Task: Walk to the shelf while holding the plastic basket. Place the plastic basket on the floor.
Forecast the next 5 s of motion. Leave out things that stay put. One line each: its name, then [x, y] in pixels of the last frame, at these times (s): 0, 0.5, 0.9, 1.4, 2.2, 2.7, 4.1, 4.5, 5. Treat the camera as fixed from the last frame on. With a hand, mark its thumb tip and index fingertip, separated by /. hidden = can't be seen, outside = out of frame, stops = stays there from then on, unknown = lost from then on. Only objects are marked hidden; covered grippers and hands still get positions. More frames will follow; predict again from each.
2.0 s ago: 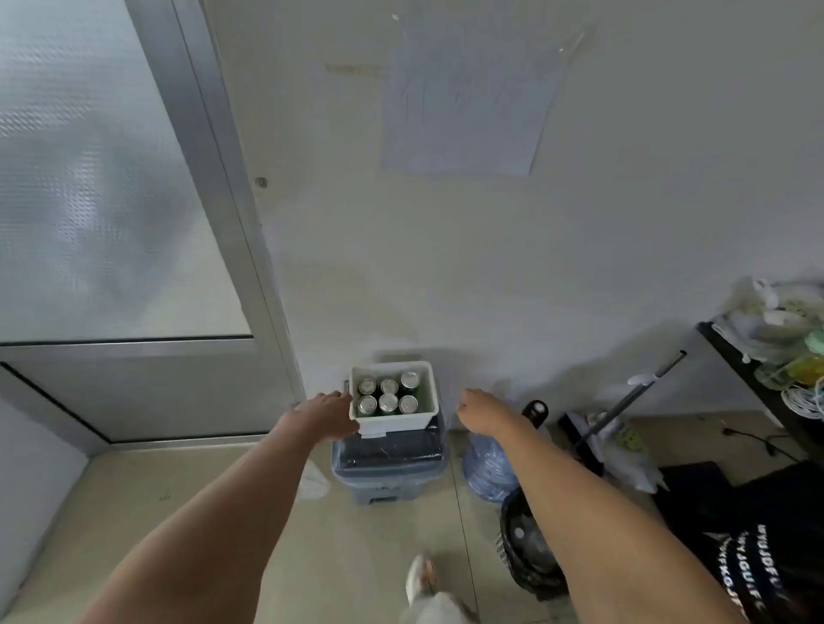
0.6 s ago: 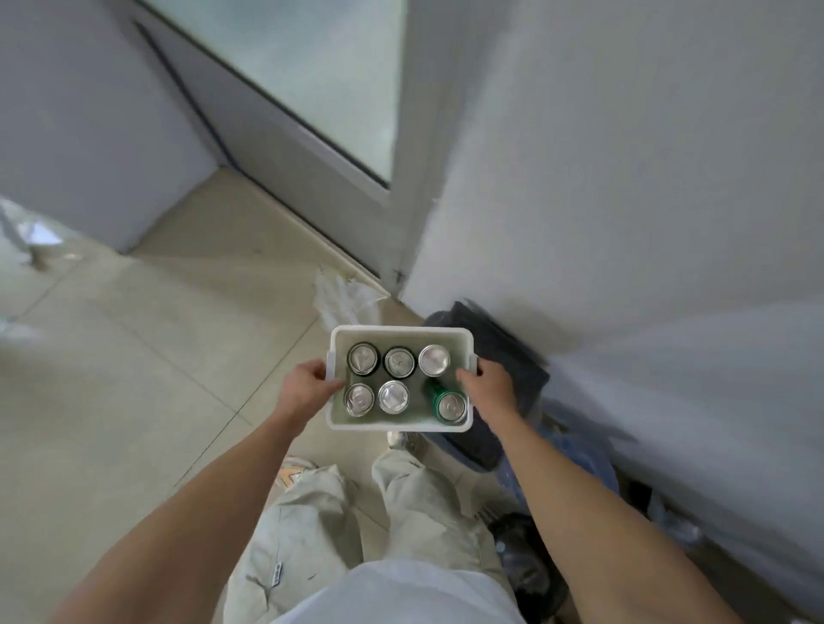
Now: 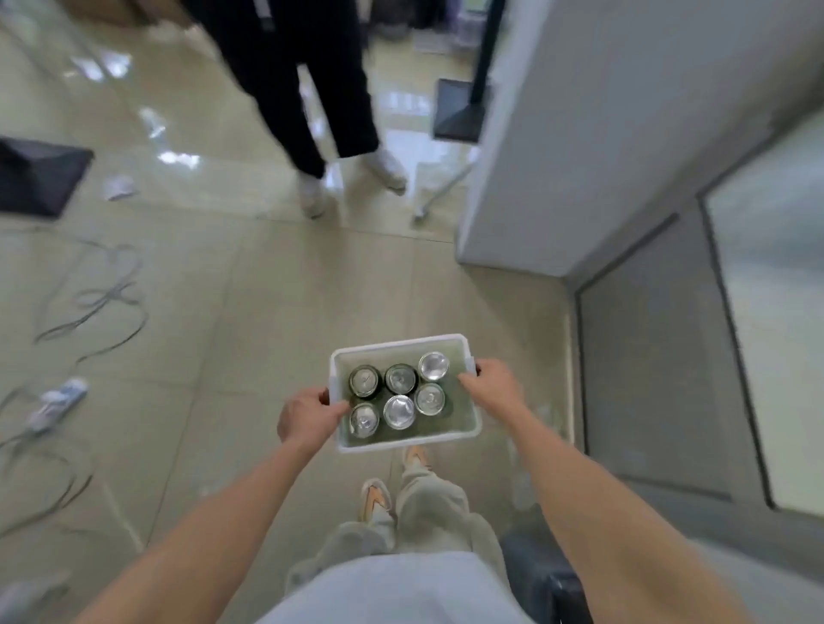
white plastic basket: [404, 392] [196, 298] [93, 264] outside outside outside outside outside outside
green soda can with dark rim: [364, 381] [141, 306] [29, 275] outside outside outside outside outside outside
green soda can with dark rim: [400, 378] [171, 284] [55, 248] outside outside outside outside stops
green soda can: [433, 367] [189, 254] [63, 217] outside outside outside outside outside outside
green soda can: [363, 419] [166, 336] [60, 297] outside outside outside outside outside outside
green soda can: [399, 412] [190, 311] [78, 267] outside outside outside outside stops
green soda can: [429, 399] [207, 285] [92, 240] outside outside outside outside outside outside
left hand: [349, 401]/[340, 412] [138, 335]/[129, 348] [31, 299]/[24, 313] outside outside outside outside outside outside
right hand: [465, 379]/[472, 389] [230, 248]/[236, 254] [105, 206]/[119, 215] outside outside outside outside outside outside

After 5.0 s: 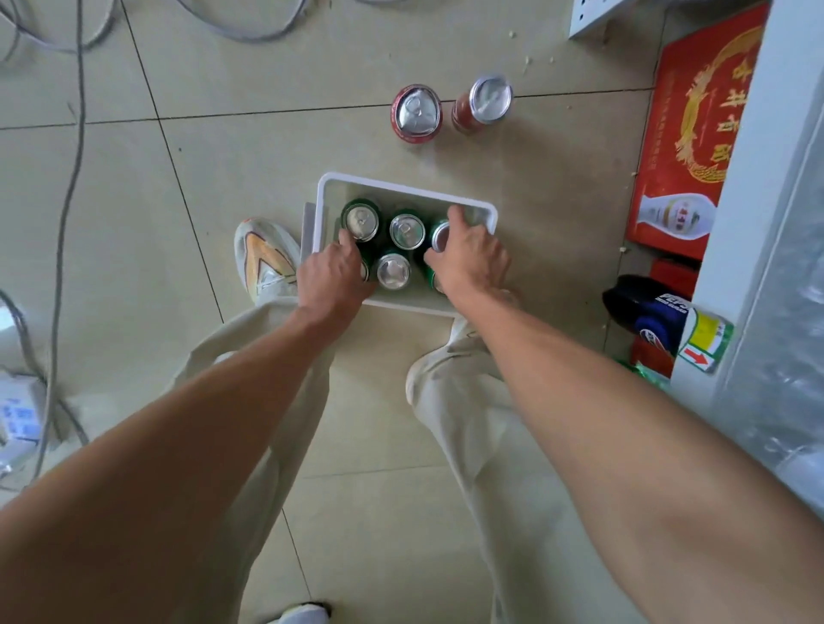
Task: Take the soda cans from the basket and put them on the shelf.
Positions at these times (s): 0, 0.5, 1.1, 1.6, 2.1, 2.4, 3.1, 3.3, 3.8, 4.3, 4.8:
green soda can with dark rim: [360, 221] [360, 221] [360, 221] [360, 221] [360, 221] [361, 220] [364, 350] hidden hidden hidden hidden
green soda can: [442, 237] [442, 237] [442, 237] [442, 237] [442, 237] [423, 262] [655, 308] hidden hidden hidden hidden

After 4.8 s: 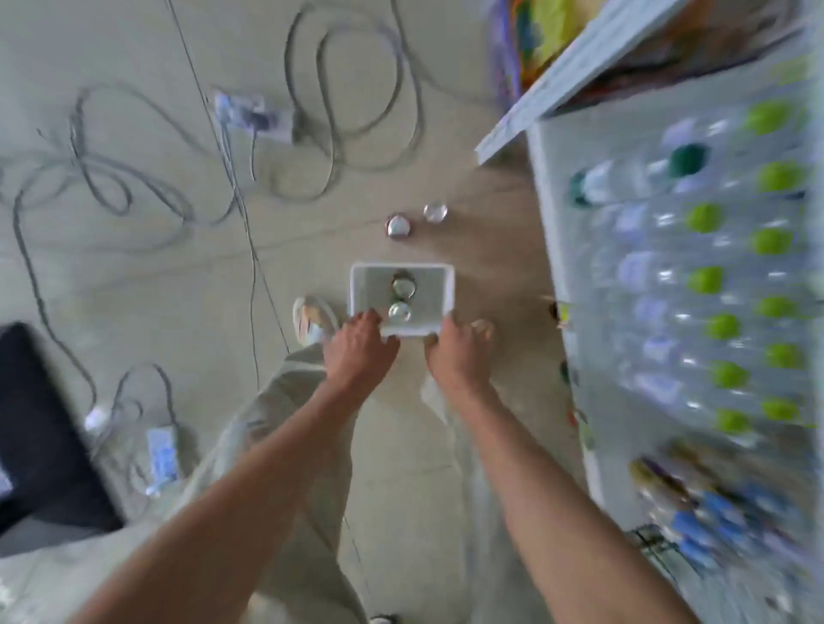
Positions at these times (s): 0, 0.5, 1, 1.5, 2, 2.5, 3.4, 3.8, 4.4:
green soda can with dark rim: [403, 286] [404, 279] [676, 377] hidden hidden hidden hidden hidden hidden
green soda can: [399, 311] [432, 328] [534, 378] outside outside outside outside stops
red soda can: [398, 226] [398, 226] [398, 226] [398, 226] [398, 226] [398, 226] [592, 225] hidden hidden
slim red soda can: [435, 214] [435, 214] [435, 214] [435, 214] [435, 214] [435, 214] outside hidden hidden
left hand: [394, 338]/[381, 327] [406, 308]/[395, 304] [546, 437]/[523, 356] unknown
right hand: [433, 341]/[447, 332] [391, 287]/[414, 279] [644, 379]/[707, 393] unknown

